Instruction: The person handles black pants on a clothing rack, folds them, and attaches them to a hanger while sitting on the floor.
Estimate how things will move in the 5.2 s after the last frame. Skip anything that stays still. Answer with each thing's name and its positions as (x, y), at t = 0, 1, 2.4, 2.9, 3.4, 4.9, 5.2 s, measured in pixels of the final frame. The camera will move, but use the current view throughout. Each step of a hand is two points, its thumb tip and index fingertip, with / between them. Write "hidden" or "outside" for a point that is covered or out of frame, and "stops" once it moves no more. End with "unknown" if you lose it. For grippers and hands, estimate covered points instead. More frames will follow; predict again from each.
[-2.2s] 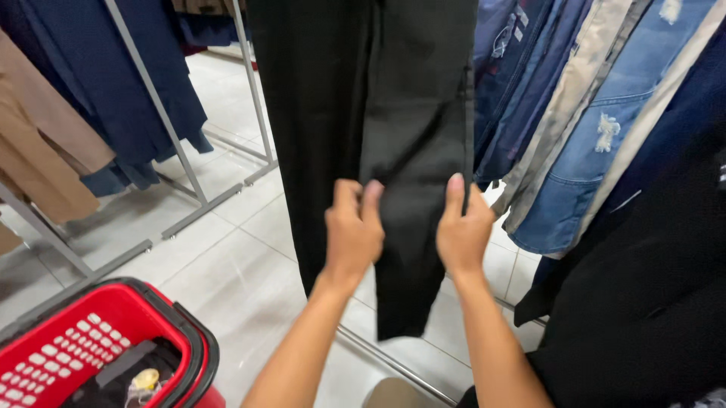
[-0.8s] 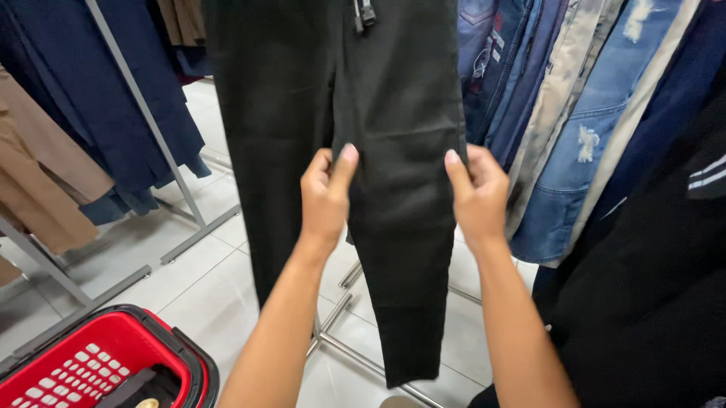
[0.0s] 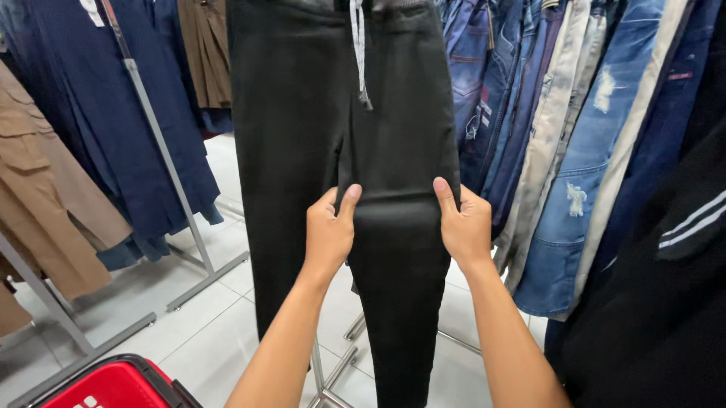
black drawstring pants on a clip hanger: (363, 170) (366, 235) (403, 225) (403, 225) (397, 176) outside outside
left hand: (353, 193)/(359, 199) (368, 396)/(367, 395) unknown
right hand: (442, 185)/(439, 211) (394, 398)/(394, 400) unknown

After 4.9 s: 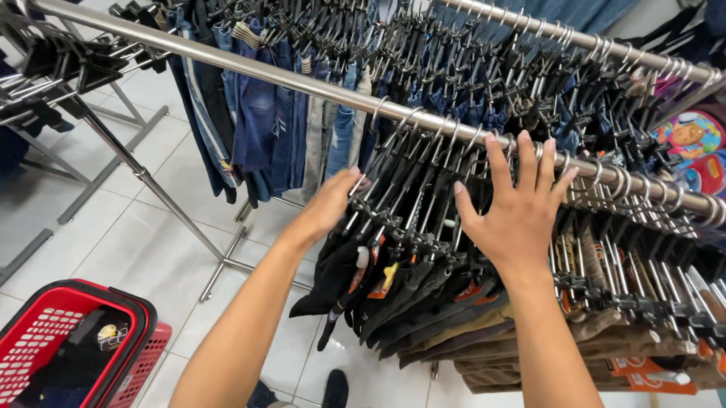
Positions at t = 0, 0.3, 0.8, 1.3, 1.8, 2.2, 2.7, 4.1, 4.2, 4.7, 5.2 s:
black drawstring pants on a clip hanger: (340, 263) (326, 276) (320, 239) stops
black pants with gray waistband: (100, 337) (100, 337) (100, 337) (100, 337) (100, 337) (96, 333) (88, 335) outside outside outside outside
left hand: (355, 168)/(370, 181) (318, 167)/(350, 177) outside outside (66, 379)/(73, 375) (98, 342)/(91, 350) (102, 331)/(101, 335) outside outside outside outside
right hand: (461, 186)/(489, 137) (460, 185)/(481, 140) (266, 336)/(255, 335) (212, 375)/(225, 373) (128, 351)/(123, 342) (147, 361)/(149, 341) (148, 364)/(160, 339) outside outside outside/(5, 397) outside

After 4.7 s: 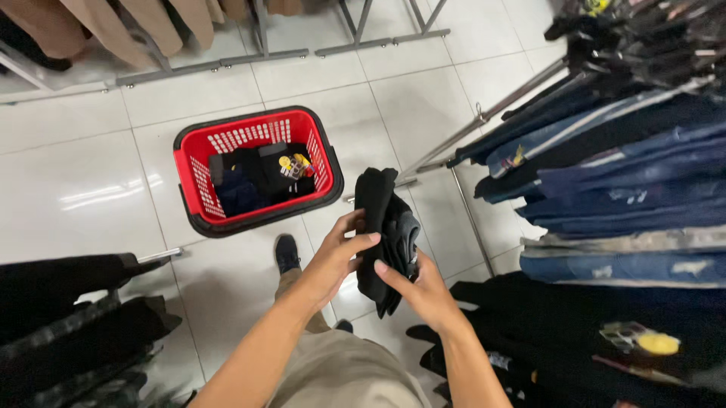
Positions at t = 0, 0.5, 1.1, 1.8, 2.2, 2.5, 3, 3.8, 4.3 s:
black pants with gray waistband: (386, 238) (409, 330) (349, 321) (352, 325) (340, 311) (336, 313) (325, 322) (326, 312) (362, 332)
left hand: (380, 239)/(371, 212) (423, 369)/(397, 311) (232, 296)/(244, 290) (341, 350)/(333, 303) (330, 328)/(340, 326) (332, 334)/(337, 339) (229, 289)/(235, 288) (187, 259)/(185, 233) (348, 329)/(358, 306)
right hand: (377, 268)/(381, 254) (408, 375)/(412, 353) (452, 348)/(453, 316) (337, 342)/(348, 327) (324, 363)/(342, 330) (325, 353)/(342, 343) (388, 353)/(402, 331) (390, 358)/(398, 329) (386, 335)/(409, 321)

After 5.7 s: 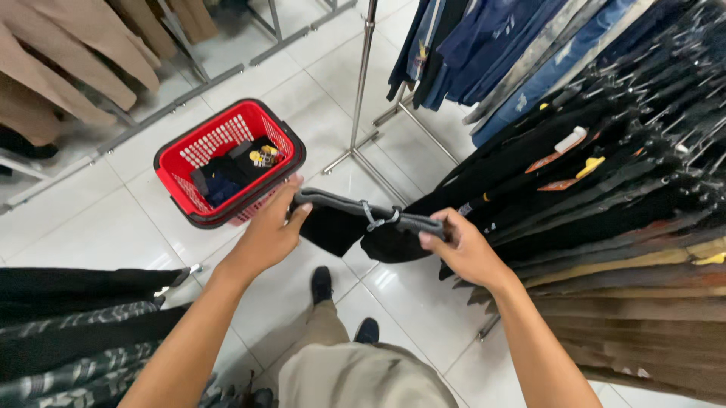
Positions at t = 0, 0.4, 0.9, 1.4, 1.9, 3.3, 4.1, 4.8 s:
black pants with gray waistband: (369, 229) (348, 201) (326, 150) (309, 80) (304, 74) (314, 97) (335, 142) (342, 115)
left hand: (308, 207)/(312, 198) (308, 184)/(300, 171) (274, 139)/(279, 140) (252, 52)/(262, 42) (247, 35)/(259, 24) (265, 68)/(278, 65) (299, 121)/(306, 115) (331, 82)/(330, 94)
right hand: (424, 241)/(425, 226) (398, 180)/(394, 174) (376, 148)/(368, 143) (367, 71)/(355, 58) (360, 41)/(350, 24) (378, 90)/(367, 84) (392, 122)/(385, 122) outside

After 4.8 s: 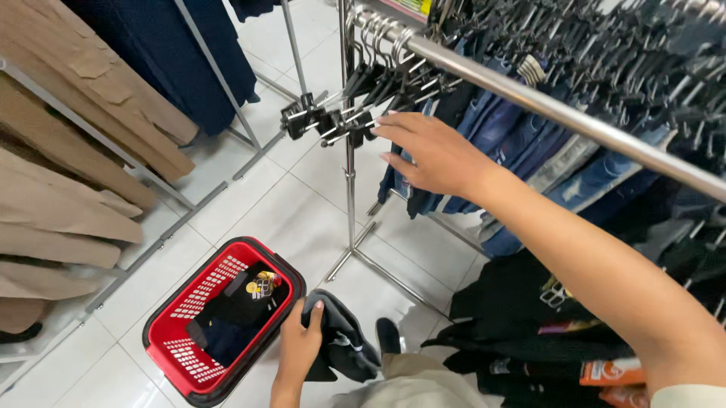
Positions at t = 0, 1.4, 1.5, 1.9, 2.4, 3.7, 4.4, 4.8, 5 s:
black pants with gray waistband: (338, 340) (369, 251) (367, 249) (365, 246) (362, 259) outside outside outside outside
metal hanger with black clips: (391, 113) (391, 113) (431, 116) (444, 114) (394, 153) outside outside outside outside
left hand: (318, 304)/(320, 309) (356, 243)/(359, 246) (355, 243)/(357, 245) (353, 242)/(355, 243) (340, 243)/(342, 244) outside outside outside outside
right hand: (387, 163)/(372, 137) (401, 148)/(377, 120) (402, 149)/(381, 126) (404, 160)/(394, 139) (375, 196)/(351, 169) outside/(320, 404) outside outside outside

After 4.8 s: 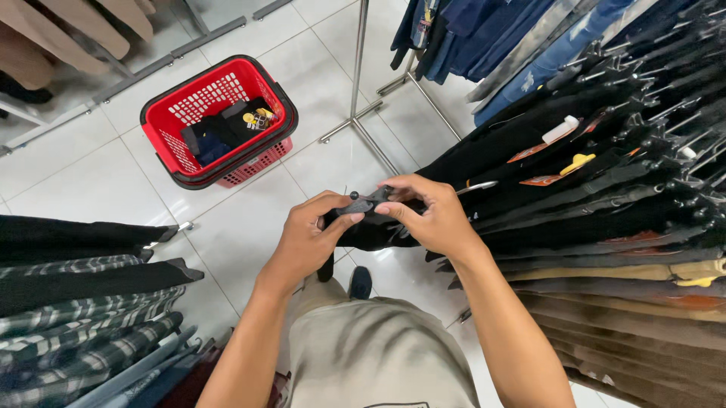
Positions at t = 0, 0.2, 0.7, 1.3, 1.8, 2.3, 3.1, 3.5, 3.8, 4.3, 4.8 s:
black pants with gray waistband: (369, 230) (371, 233) (353, 222) (302, 211) (282, 192) (290, 159) (257, 130) (249, 116) (249, 110) (257, 102) (265, 116)
metal hanger with black clips: (397, 204) (391, 208) (367, 197) (314, 175) (271, 149) (269, 135) (228, 99) (220, 90) (220, 86) (233, 67) (269, 72)
left hand: (356, 214)/(358, 203) (369, 217)/(367, 191) (331, 204)/(331, 210) (257, 190)/(269, 206) (211, 164)/(232, 173) (228, 170)/(238, 179) (262, 85)/(270, 73) (261, 81)/(264, 67) (257, 76)/(265, 64) (238, 49)/(241, 31) (218, 77)/(204, 63)
right hand: (376, 205)/(380, 184) (370, 211)/(371, 185) (458, 189)/(446, 183) (356, 198)/(355, 194) (344, 156)/(342, 149) (324, 118)/(324, 111) (297, 94)/(294, 84) (283, 80)/(279, 72) (283, 77)/(286, 73) (293, 82)/(300, 75) (333, 86)/(334, 86)

